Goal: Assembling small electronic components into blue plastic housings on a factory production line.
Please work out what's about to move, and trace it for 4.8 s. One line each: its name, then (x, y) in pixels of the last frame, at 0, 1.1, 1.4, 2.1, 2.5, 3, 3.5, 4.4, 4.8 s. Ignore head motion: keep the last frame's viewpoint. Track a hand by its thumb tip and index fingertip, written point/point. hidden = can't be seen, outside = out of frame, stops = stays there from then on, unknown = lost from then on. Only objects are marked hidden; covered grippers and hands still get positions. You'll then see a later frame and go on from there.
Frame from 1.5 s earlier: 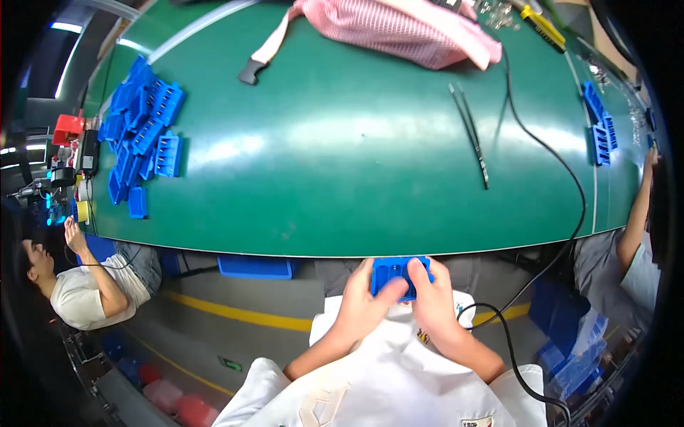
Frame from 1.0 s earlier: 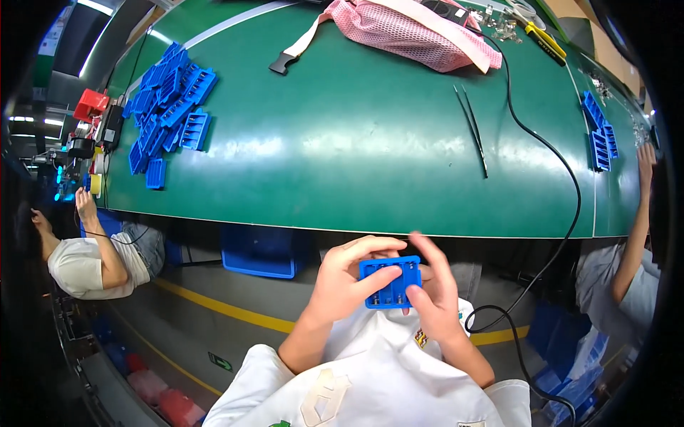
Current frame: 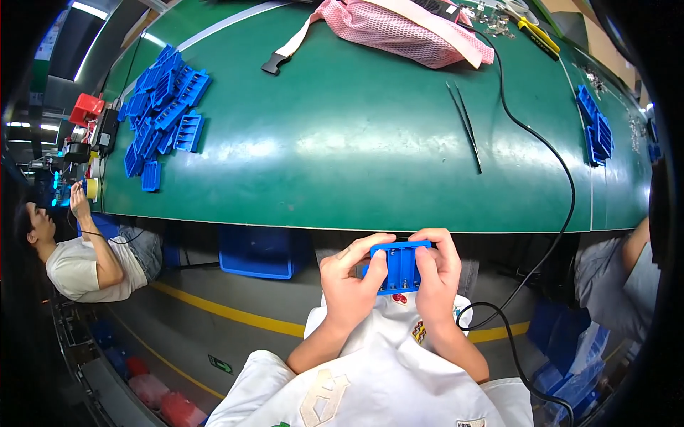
blue plastic battery housing: (399, 267) (393, 253) (389, 264) (391, 273) (391, 270) (391, 252) (382, 250) stops
left hand: (383, 252)/(387, 237) (385, 266)/(378, 236) (380, 259)/(381, 245) (377, 258)/(381, 259) (376, 256)/(378, 258) (375, 257)/(376, 240) (375, 266)/(368, 234) (362, 262)/(370, 241) (359, 248)/(380, 247)
right hand: (421, 249)/(417, 238) (406, 260)/(400, 237) (403, 260)/(396, 252) (402, 257)/(396, 273) (403, 256)/(399, 274) (393, 264)/(398, 242) (386, 261)/(389, 232) (380, 263)/(372, 248) (388, 252)/(378, 249)

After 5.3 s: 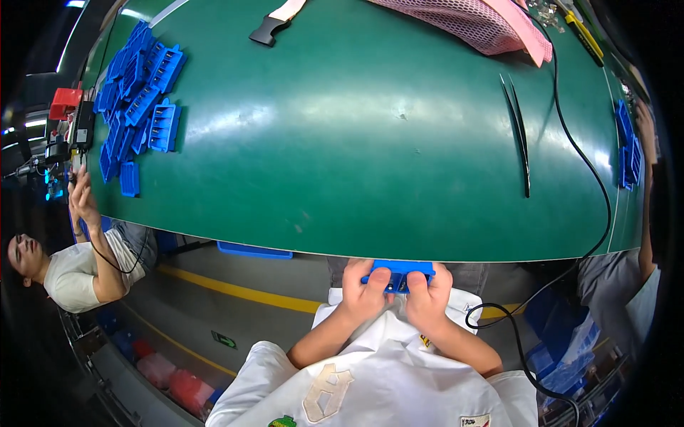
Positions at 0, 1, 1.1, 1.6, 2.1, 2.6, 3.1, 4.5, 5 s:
blue plastic battery housing: (401, 275) (352, 279) (262, 263) (166, 66) stops
blue plastic battery housing: (634, 160) (634, 160) (634, 160) (634, 160) (634, 160) (634, 160) (631, 152) (423, 304) (422, 251)
left hand: (383, 269)/(396, 261) (347, 265)/(355, 255) (257, 239)/(265, 231) (159, 84)/(143, 79) (173, 106)/(182, 105) (265, 155)/(278, 161) (302, 155)/(302, 155) (409, 361)/(393, 320) (400, 239)/(405, 208)
right hand: (411, 274)/(402, 261) (409, 279)/(392, 275) (415, 287)/(396, 279) (549, 246)/(521, 234) (412, 367)/(403, 364) (554, 294)/(550, 292) (627, 169)/(635, 132) (470, 319)/(439, 246) (433, 250)/(443, 215)

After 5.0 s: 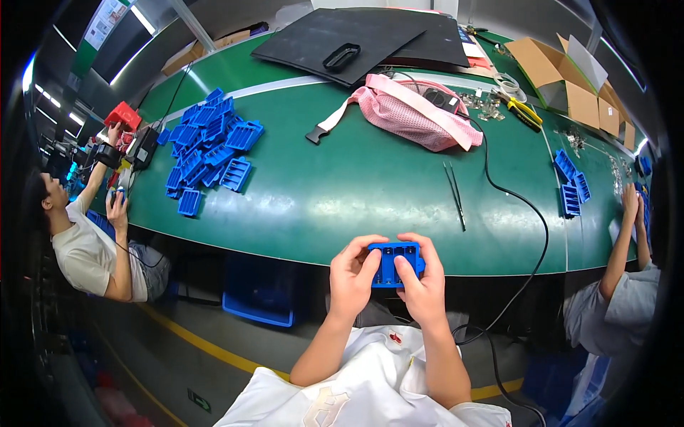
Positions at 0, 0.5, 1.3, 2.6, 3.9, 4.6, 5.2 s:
blue plastic battery housing: (394, 264) (394, 256) (394, 254) (391, 259) (402, 291) (403, 293) (401, 298)
left hand: (380, 253)/(383, 235) (377, 241)/(382, 233) (382, 244)/(385, 234) (386, 248)/(388, 242) (382, 296)/(378, 284) (404, 289)/(399, 276) (384, 296)/(398, 291)
right hand: (399, 258)/(404, 238) (400, 249)/(402, 236) (402, 247)/(402, 237) (402, 248)/(399, 241) (404, 296)/(406, 280) (402, 299)/(407, 283) (404, 297)/(400, 295)

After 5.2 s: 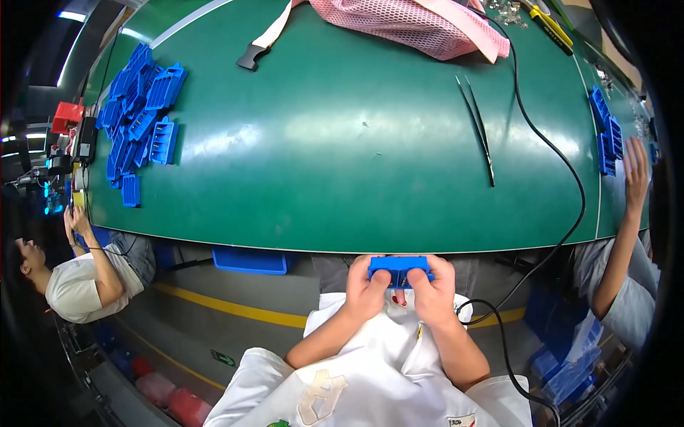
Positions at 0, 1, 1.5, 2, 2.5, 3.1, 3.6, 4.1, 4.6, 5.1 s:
blue plastic battery housing: (400, 270) (401, 259) (407, 282) (398, 332) (413, 331) (408, 326) (398, 302) (345, 265) (335, 258) (334, 256)
left hand: (377, 276)/(396, 258) (381, 264)/(399, 265) (411, 288)/(403, 262) (390, 297)/(386, 260) (390, 280)/(396, 263) (407, 283)/(403, 271) (393, 293)/(381, 274) (357, 272)/(341, 242) (359, 273)/(356, 245) (355, 268)/(356, 251)
right hand: (404, 271)/(398, 266) (415, 267)/(403, 273) (426, 266)/(404, 263) (412, 309)/(424, 256) (416, 287)/(413, 267) (425, 276)/(412, 269) (412, 279)/(421, 258) (358, 269)/(371, 238) (365, 279)/(369, 245) (364, 276)/(368, 245)

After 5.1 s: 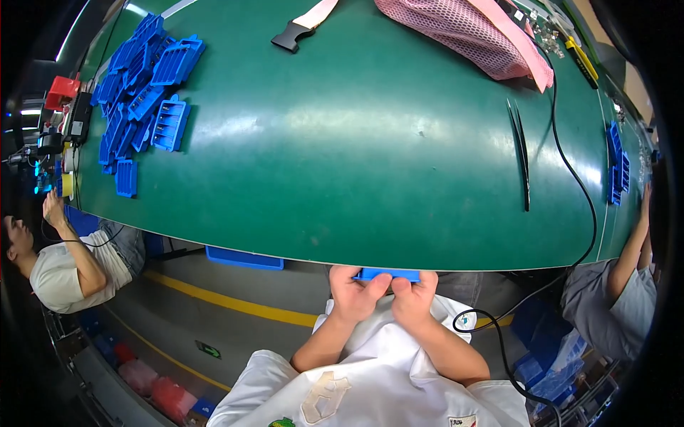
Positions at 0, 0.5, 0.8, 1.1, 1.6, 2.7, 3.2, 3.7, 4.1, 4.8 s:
blue plastic battery housing: (388, 274) (396, 288) (398, 287) (396, 284) (396, 284) (159, 128) (126, 87) (106, 95) stops
blue plastic battery housing: hidden hidden hidden hidden hidden hidden (649, 204) (649, 204) (632, 182) (626, 274)
left hand: (388, 280)/(383, 259) (366, 284)/(379, 266) (374, 280)/(389, 271) (375, 278)/(388, 271) (377, 273)/(389, 273) (142, 127)/(142, 125) (123, 103)/(108, 95) (291, 187)/(299, 173) (296, 183)/(300, 173) (277, 219)/(284, 215)
right hand: (397, 288)/(396, 254) (400, 282)/(386, 275) (404, 280)/(387, 278) (399, 282)/(388, 276) (399, 277)/(389, 271) (525, 266)/(521, 254) (404, 366)/(399, 355) (587, 259)/(589, 259) (611, 186)/(622, 152) (596, 272)/(612, 253)

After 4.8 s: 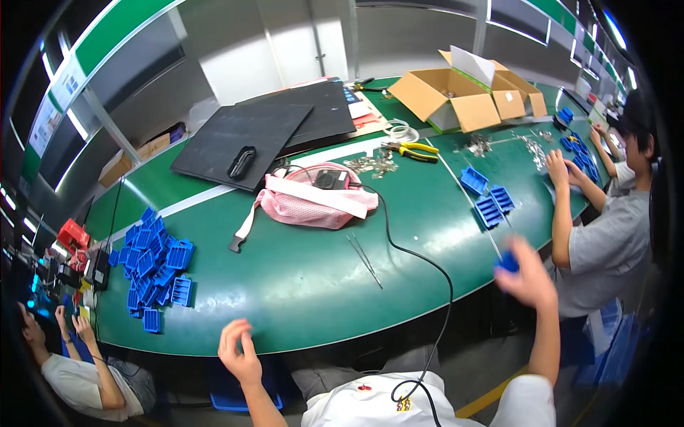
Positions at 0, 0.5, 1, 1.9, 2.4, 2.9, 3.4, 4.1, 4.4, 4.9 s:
blue plastic battery housing: (510, 262) (328, 414) (317, 340) (322, 339) (318, 339) (316, 341) (319, 342) (327, 354) (319, 352) (312, 347)
left hand: (250, 332)/(253, 329) (280, 366)/(285, 360) (311, 334)/(310, 321) (318, 330)/(318, 320) (324, 331)/(322, 325) (322, 334)/(320, 329) (325, 334)/(321, 330) (327, 365)/(324, 357) (326, 368)/(314, 353) (325, 361)/(320, 345)
right hand: (507, 281)/(514, 257) (328, 424)/(319, 404) (326, 332)/(325, 316) (335, 324)/(334, 319) (331, 327)/(330, 319) (332, 329)/(330, 322) (342, 326)/(332, 325) (340, 361)/(346, 341) (333, 362)/(334, 349) (328, 364)/(333, 347)

